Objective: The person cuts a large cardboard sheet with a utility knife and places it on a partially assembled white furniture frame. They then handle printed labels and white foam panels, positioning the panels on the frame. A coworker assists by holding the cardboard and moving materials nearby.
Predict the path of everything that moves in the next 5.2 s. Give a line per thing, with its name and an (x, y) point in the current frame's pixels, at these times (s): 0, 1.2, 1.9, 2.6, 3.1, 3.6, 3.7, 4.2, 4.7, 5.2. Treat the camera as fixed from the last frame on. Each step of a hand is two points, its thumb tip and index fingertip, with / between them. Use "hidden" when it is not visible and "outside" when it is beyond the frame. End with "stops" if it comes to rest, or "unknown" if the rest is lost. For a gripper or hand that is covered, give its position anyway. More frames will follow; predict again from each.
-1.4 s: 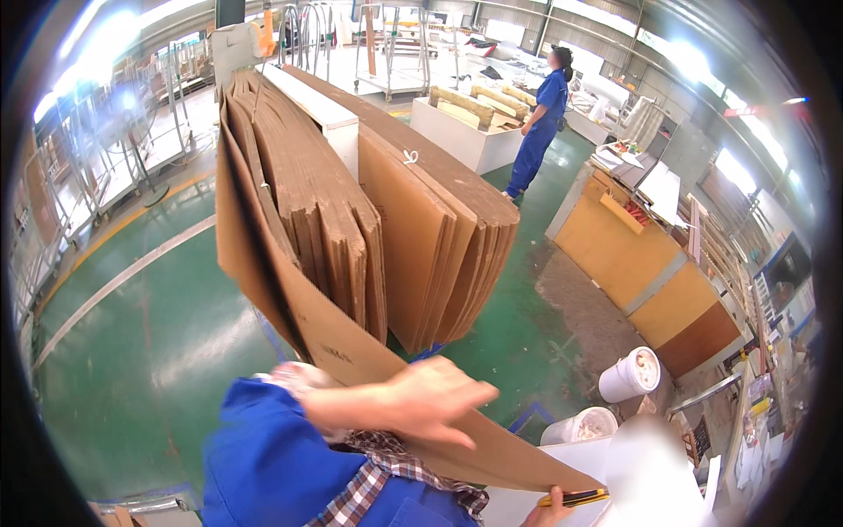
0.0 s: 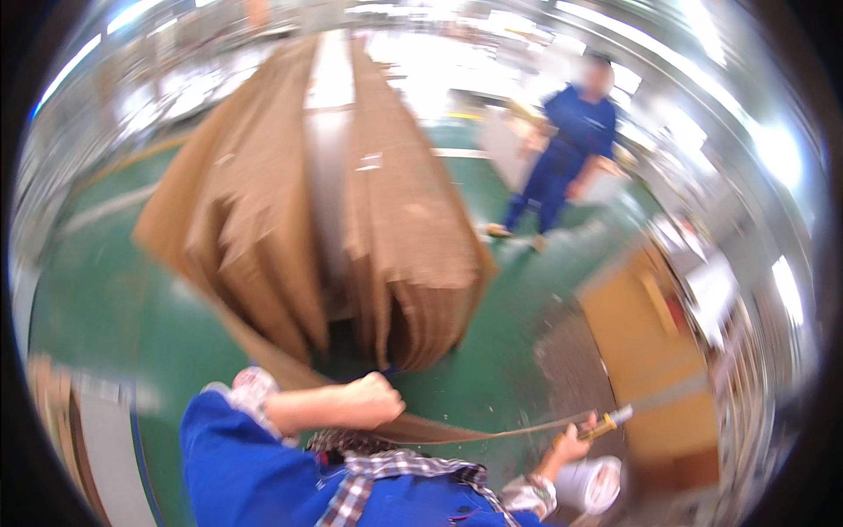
yellow and black utility knife: (603, 423) (419, 360) (323, 375) (316, 441) outside outside outside (503, 501) (502, 477) (543, 473)
large creased cardboard sheet: (283, 369) (359, 387) stops
large printed cardboard sheet: (171, 217) (187, 232) (182, 285) (174, 277) (207, 338) (238, 402) (247, 409) (288, 393) (307, 400) (325, 440)
left hand: (384, 419)/(382, 409) (174, 244)/(174, 243) (182, 299)/(176, 307) (191, 294)/(184, 306) (234, 333)/(228, 353) (285, 403)/(276, 424) (303, 414)/(293, 433) (389, 413)/(368, 415) (394, 419)/(379, 400) (413, 444)/(387, 429)
right hand: (570, 430)/(592, 417) (379, 376)/(392, 376) (292, 399)/(303, 384) (307, 455)/(301, 443) outside outside outside (492, 525)/(509, 490) (494, 498)/(498, 471) (526, 491)/(529, 479)

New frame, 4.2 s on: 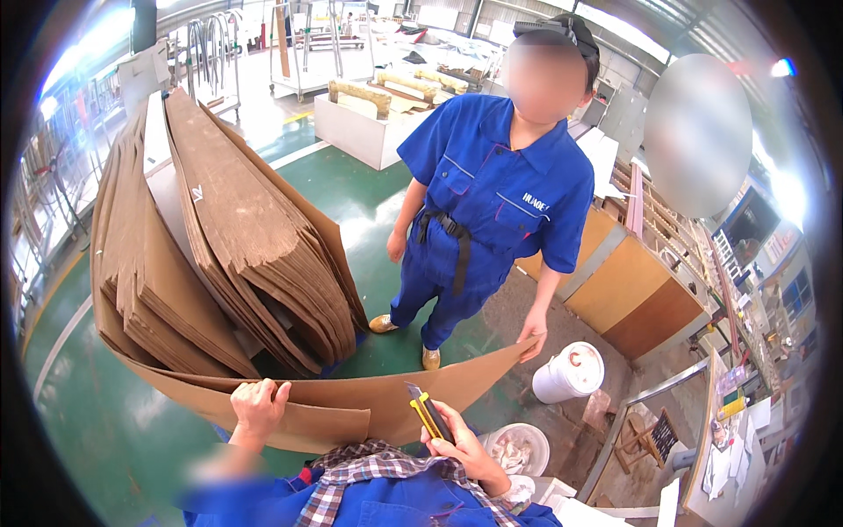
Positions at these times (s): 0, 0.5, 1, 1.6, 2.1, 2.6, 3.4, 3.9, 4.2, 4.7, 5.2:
yellow and black utility knife: (429, 415) (415, 393) (458, 373) (407, 391) (387, 357) (403, 318) (525, 348) (516, 383) (525, 385) (540, 367) (516, 308)
large creased cardboard sheet: (303, 394) (303, 394) (303, 394) (303, 394) (302, 397) (310, 375) (368, 327) stops
large printed cardboard sheet: (198, 399) (212, 398) (244, 428) (259, 441) (250, 443) (221, 440) (290, 445) (303, 447) (317, 439) (340, 416) (300, 376)
left hand: (287, 383)/(272, 394) (294, 387)/(272, 375) (323, 402)/(292, 398) (328, 402)/(305, 408) (320, 417)/(312, 428) (332, 457)/(294, 446) (378, 432)/(355, 437) (440, 433)/(425, 437) (459, 428)/(449, 428) (484, 397)/(479, 396) (409, 376)/(398, 375)
right hand: (434, 443)/(430, 403) (419, 416)/(409, 390) (454, 398)/(451, 385) (409, 410)/(406, 386) (395, 369)/(400, 354) (405, 323)/(410, 312) (517, 362)/(518, 349) (522, 401)/(515, 378) (531, 399)/(524, 378) (545, 383)/(535, 361) (518, 322)/(512, 303)

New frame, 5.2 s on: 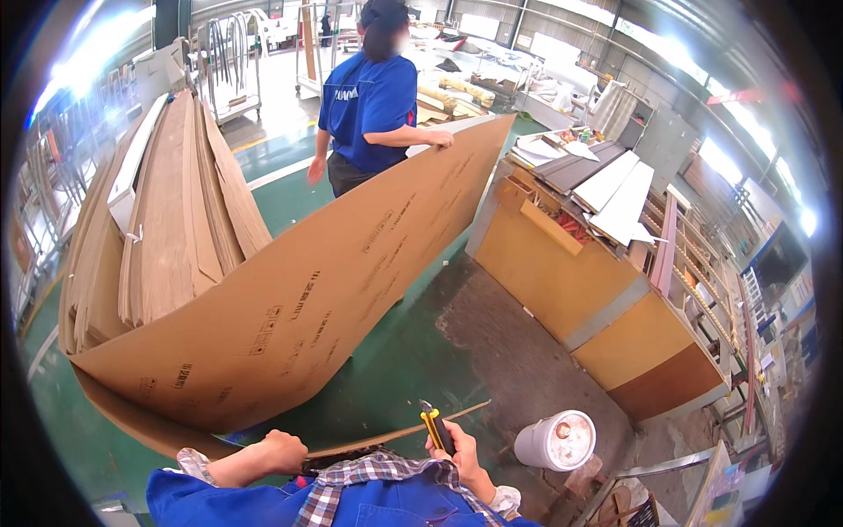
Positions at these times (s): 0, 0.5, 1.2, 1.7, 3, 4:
yellow and black utility knife: (436, 430) (493, 323) (573, 211) (553, 171) hidden (531, 116)
large printed cardboard sheet: (184, 441) (396, 393) (484, 283) (478, 223) (441, 180) (424, 156)
left hand: (297, 467)/(291, 460) (348, 411)/(341, 414) (459, 302)/(456, 305) (466, 234)/(460, 237) (476, 169)/(473, 173) (388, 189)/(386, 192)
right hand: (433, 448)/(432, 422) (481, 354)/(487, 329) (572, 232)/(563, 221) (557, 187)/(551, 178) (552, 167)/(556, 169) (440, 147)/(437, 130)

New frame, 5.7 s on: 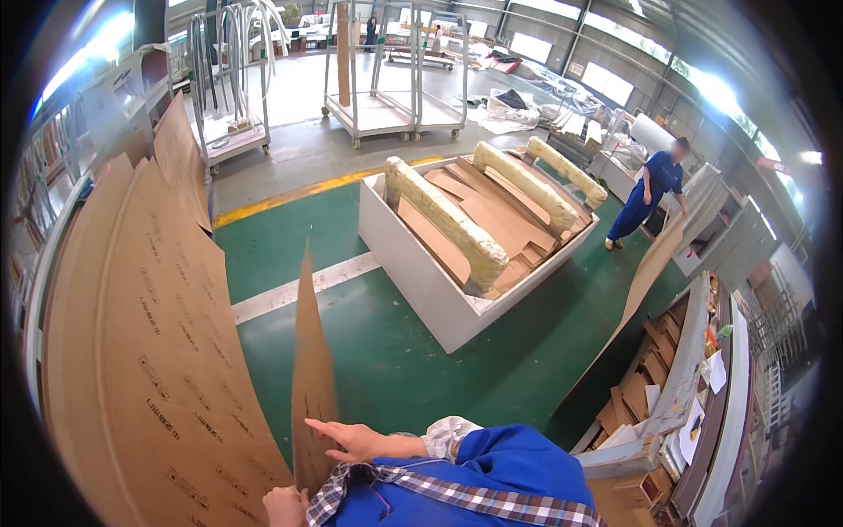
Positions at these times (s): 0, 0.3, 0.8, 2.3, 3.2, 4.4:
large printed cardboard sheet: (312, 402) (280, 385) (218, 324) (189, 255) (189, 259) (168, 287)
left hand: (307, 496)/(295, 498) (253, 456)/(246, 465) (171, 366)/(162, 375) (122, 249)/(118, 247) (123, 242)/(121, 248) (131, 250)/(129, 243)
right hand: (337, 454)/(312, 422) (306, 418)/(287, 395) (255, 321)/(246, 308) (241, 273)/(244, 270) (242, 287)/(251, 281) (253, 298)/(263, 293)

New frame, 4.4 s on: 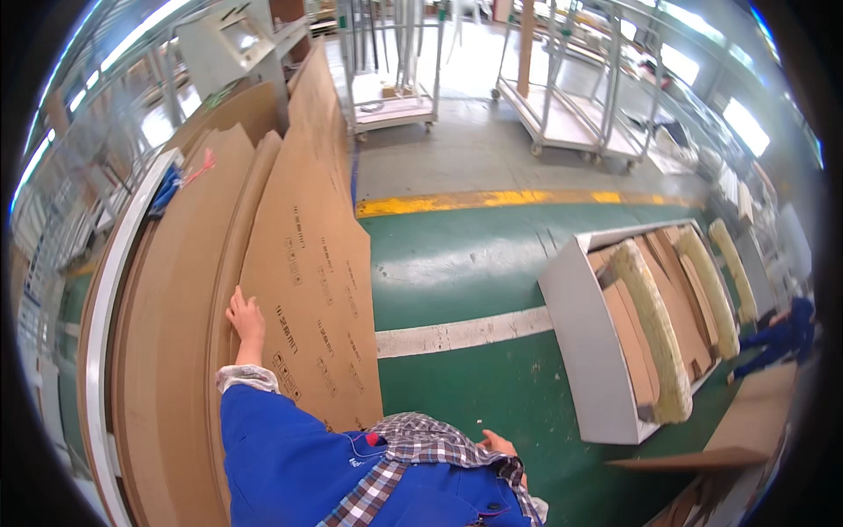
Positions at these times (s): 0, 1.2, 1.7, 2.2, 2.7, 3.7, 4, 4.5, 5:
large creased cardboard sheet: (744, 428) (744, 428) (744, 428) (744, 428) (744, 428) (744, 428) (752, 440) (747, 439) (740, 451)
large printed cardboard sheet: (310, 343) (314, 327) (733, 381) stops
left hand: (255, 308)/(251, 296) (243, 324)/(232, 308) (429, 418)/(422, 408) (514, 444)/(504, 440) (562, 428)/(553, 426) (660, 414)/(650, 415) (669, 423)/(660, 425) (672, 403)/(664, 404) (672, 400)/(664, 402)
right hand: (475, 446)/(484, 432) (475, 443)/(477, 427) (497, 453)/(502, 442) (585, 488)/(589, 483) (622, 485)/(613, 486) (696, 421)/(691, 439) (695, 431)/(694, 435) (689, 438)/(684, 444) (703, 446)/(696, 447)

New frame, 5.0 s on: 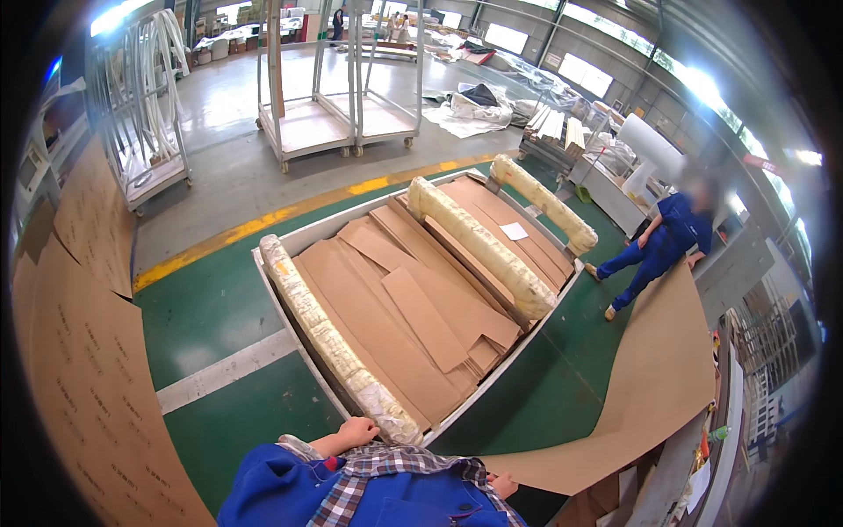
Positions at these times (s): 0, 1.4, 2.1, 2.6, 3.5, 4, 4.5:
large creased cardboard sheet: (641, 422) (618, 380) (643, 372) (633, 366) (639, 360) (641, 339) (663, 324)
left hand: (378, 430)/(372, 432) (460, 471)/(464, 465) (455, 460)/(455, 455) (473, 460)/(474, 453) (515, 464)/(532, 457) (509, 442)/(493, 433) (537, 472)/(530, 480)
right hand: (516, 470)/(505, 470) (648, 476)/(633, 473) (694, 491)/(682, 490) (688, 492)/(689, 489) (560, 466)/(564, 456) (595, 483)/(603, 472) (630, 508)/(629, 501)

